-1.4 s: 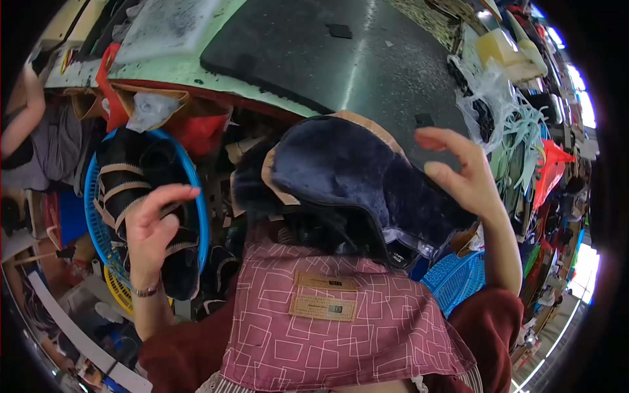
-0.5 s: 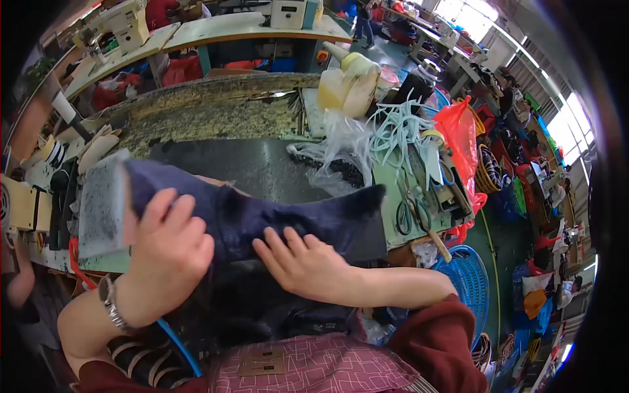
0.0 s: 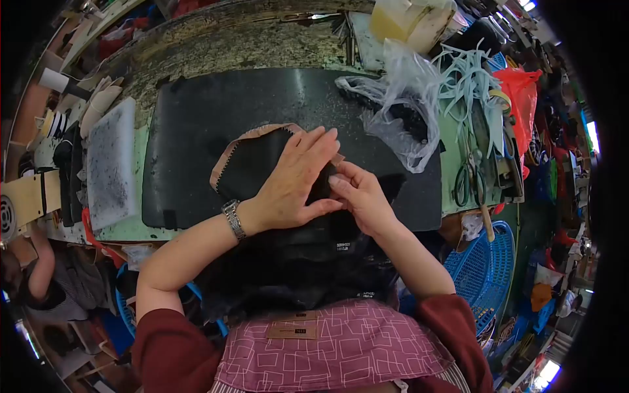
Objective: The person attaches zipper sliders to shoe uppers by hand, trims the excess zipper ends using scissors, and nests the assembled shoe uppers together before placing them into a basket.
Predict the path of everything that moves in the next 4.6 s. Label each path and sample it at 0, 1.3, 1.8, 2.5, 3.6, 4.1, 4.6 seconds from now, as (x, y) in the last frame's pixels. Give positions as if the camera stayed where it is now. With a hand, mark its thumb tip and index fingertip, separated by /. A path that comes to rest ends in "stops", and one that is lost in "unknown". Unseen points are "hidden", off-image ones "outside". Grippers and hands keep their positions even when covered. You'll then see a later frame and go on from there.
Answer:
black fur-lined shoe upper with tan trim: (290, 201) (298, 199) (304, 199) (296, 205) (299, 206) (304, 214) (295, 222)
left hand: (337, 200)/(343, 158) (332, 197)/(338, 169) (334, 204)/(344, 196) (336, 184)/(335, 181) (333, 181)/(339, 179) (332, 218)/(329, 217) (337, 212)/(341, 211)
right hand: (331, 180)/(322, 171) (333, 190)/(340, 179) (331, 95)/(338, 88) (354, 174)/(352, 158) (395, 182)/(405, 165) (416, 149)/(352, 140) (339, 163)/(352, 170)

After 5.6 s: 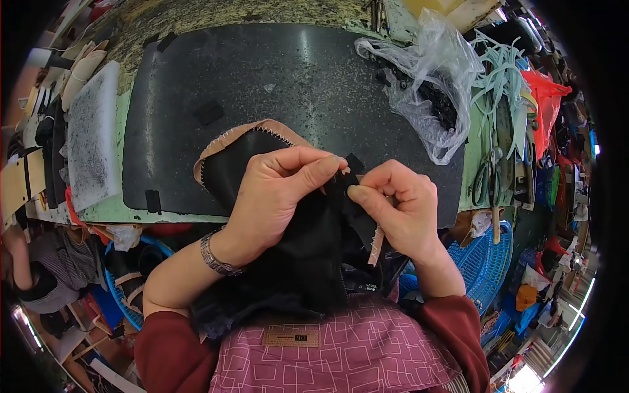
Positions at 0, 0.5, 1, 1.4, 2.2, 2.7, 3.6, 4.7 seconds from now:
black fur-lined shoe upper with tan trim: (300, 221) (292, 228) (298, 228) (299, 233) (323, 148) (289, 152) (328, 201) (291, 226)
green-handled scissors: (488, 174) (488, 174) (488, 174) (488, 174) (488, 174) (488, 174) (488, 174) (437, 213)
left hand: (331, 163)/(341, 162) (345, 172)/(350, 174) (350, 167)/(351, 177) (355, 174)/(357, 179) (232, 91)/(265, 89) (224, 299)/(191, 169) (360, 166)/(357, 171) (332, 183)/(329, 190)
right hand: (353, 194)/(363, 194) (349, 214)/(355, 190) (353, 222)/(359, 212) (354, 227)/(360, 217) (407, 208)/(432, 174) (393, 197)/(476, 77) (485, 197)/(490, 186) (438, 249)/(450, 202)

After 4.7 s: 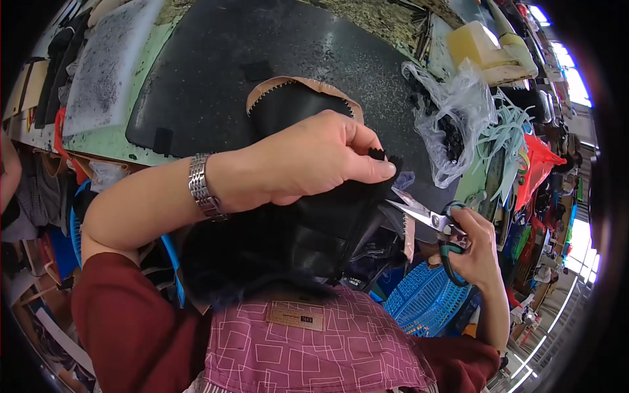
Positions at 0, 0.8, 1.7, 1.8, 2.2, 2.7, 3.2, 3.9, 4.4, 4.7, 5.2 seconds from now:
black fur-lined shoe upper with tan trim: (319, 201) (320, 199) (263, 188) (250, 194) (265, 127) (289, 49) outside stops
black fur-lined shoe upper with tan trim: (299, 247) (299, 247) (299, 247) (299, 247) (299, 247) (280, 248) (321, 150) (327, 167) (323, 162) (325, 162) (321, 171)
green-handled scissors: (437, 224) (439, 215) (456, 220) (486, 198) (480, 199) (477, 209) stops
small black zipper slider: hidden hidden hidden hidden hidden hidden hidden hidden hidden (430, 97) (411, 150)
left hand: (384, 169)/(374, 176) (402, 178)/(380, 171) (362, 226)/(310, 203) (305, 222)/(258, 192) (406, 87)/(410, 64) (277, 293)/(282, 271) (336, 213)/(341, 207) (381, 191)/(384, 147) (376, 175)/(403, 154) (372, 173)/(384, 169) (381, 162)/(376, 158)
right hand: (433, 254)/(450, 217) (426, 250)/(443, 217) (441, 233)/(469, 215) (476, 204)/(487, 205) (478, 203)/(493, 191) (365, 264)/(361, 242) (362, 215)/(356, 206) (383, 161)/(386, 155) (388, 175)/(394, 168) (421, 99)/(426, 100) (411, 155)/(406, 142)

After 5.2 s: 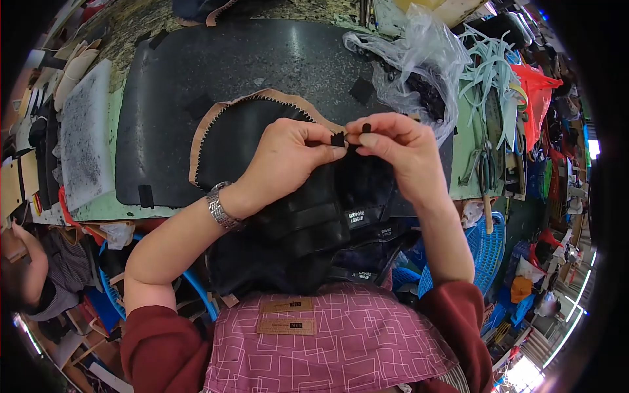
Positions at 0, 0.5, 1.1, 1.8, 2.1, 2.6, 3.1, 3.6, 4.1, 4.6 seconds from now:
black fur-lined shoe upper with tan trim: (295, 177) (290, 180) (296, 178) (277, 210) (269, 213) (275, 213) (273, 214) (277, 214) (257, 214) (261, 223)
left hand: (339, 153)/(335, 150) (344, 145)/(341, 141) (345, 143)/(345, 146) (329, 189)/(331, 189) (342, 185)/(344, 185) (344, 191)/(345, 191) (303, 138)/(316, 141) (314, 152)/(323, 155) (320, 151)/(326, 161) (325, 157)/(328, 167)
right hand: (366, 135)/(358, 122) (361, 119)/(350, 107) (425, 161)/(434, 143) (332, 114)/(348, 102) (339, 142)/(352, 145) (336, 151)/(347, 137) (344, 151)/(352, 154) (324, 178)/(338, 183) (323, 190)/(322, 176) (338, 203)/(337, 188)

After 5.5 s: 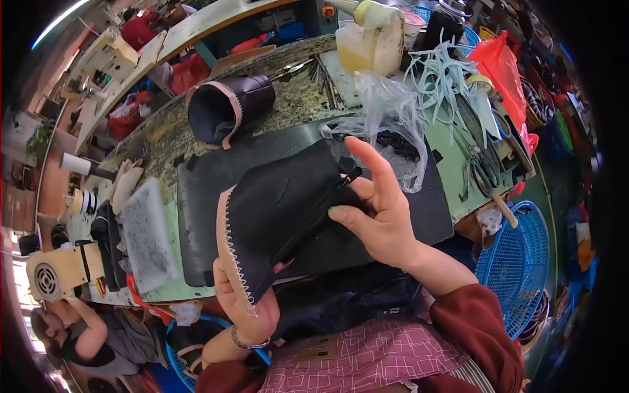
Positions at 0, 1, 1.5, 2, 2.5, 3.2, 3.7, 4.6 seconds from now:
black fur-lined shoe upper with tan trim: (280, 211) (313, 257) (309, 268) (305, 271) (307, 272) (268, 272) (219, 117) hidden
black fur-lined shoe upper with tan trim: (339, 297) (339, 297) (339, 297) (339, 297) (339, 297) (339, 297) (339, 297) (318, 264)
green-handled scissors: (480, 165) (484, 171) (435, 218) (417, 220) (416, 228) (482, 157) (480, 168) hidden
left hand: (238, 273)/(235, 265) (343, 233)/(347, 227) (350, 223)/(351, 224) (352, 233)/(352, 237) (350, 231)/(352, 231) (255, 276)/(250, 276) (246, 128)/(239, 127) (262, 299)/(262, 289)
right hand: (339, 210)/(356, 137) (488, 181)/(495, 168) (445, 247)/(443, 204) (424, 253)/(420, 209) (420, 260)/(433, 221) (481, 172)/(493, 167) (480, 179)/(485, 159) (373, 269)/(359, 255)

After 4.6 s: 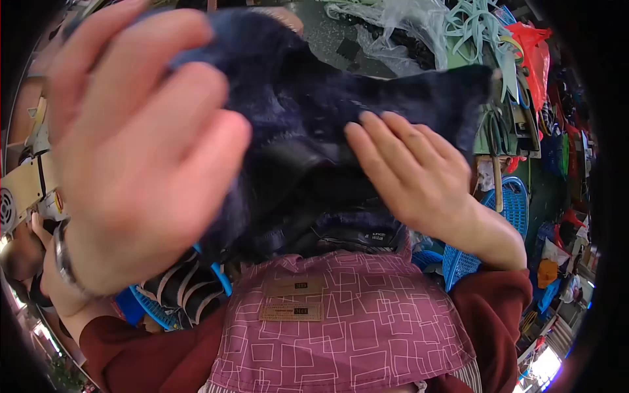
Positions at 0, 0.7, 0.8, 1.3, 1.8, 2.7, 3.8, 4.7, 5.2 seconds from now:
black fur-lined shoe upper with tan trim: (305, 128) (307, 141) (304, 141) (310, 139) (285, 128) (279, 138) (281, 140) (295, 139) (282, 140)
left hand: (202, 156)/(204, 129) (349, 120)/(349, 94) (341, 118)/(337, 101) (349, 130)/(344, 123) (313, 126)/(313, 120) (307, 114)/(300, 107) (315, 111)/(311, 107) (324, 144)/(319, 138) (309, 128)/(311, 130)
right hand: (379, 160)/(366, 131) (353, 109)/(344, 104) (346, 115)/(340, 109) (390, 94)/(391, 86) (377, 45)/(372, 34) (336, 86)/(329, 60) (331, 83)/(325, 70) (372, 89)/(377, 78) (315, 62)/(332, 55)

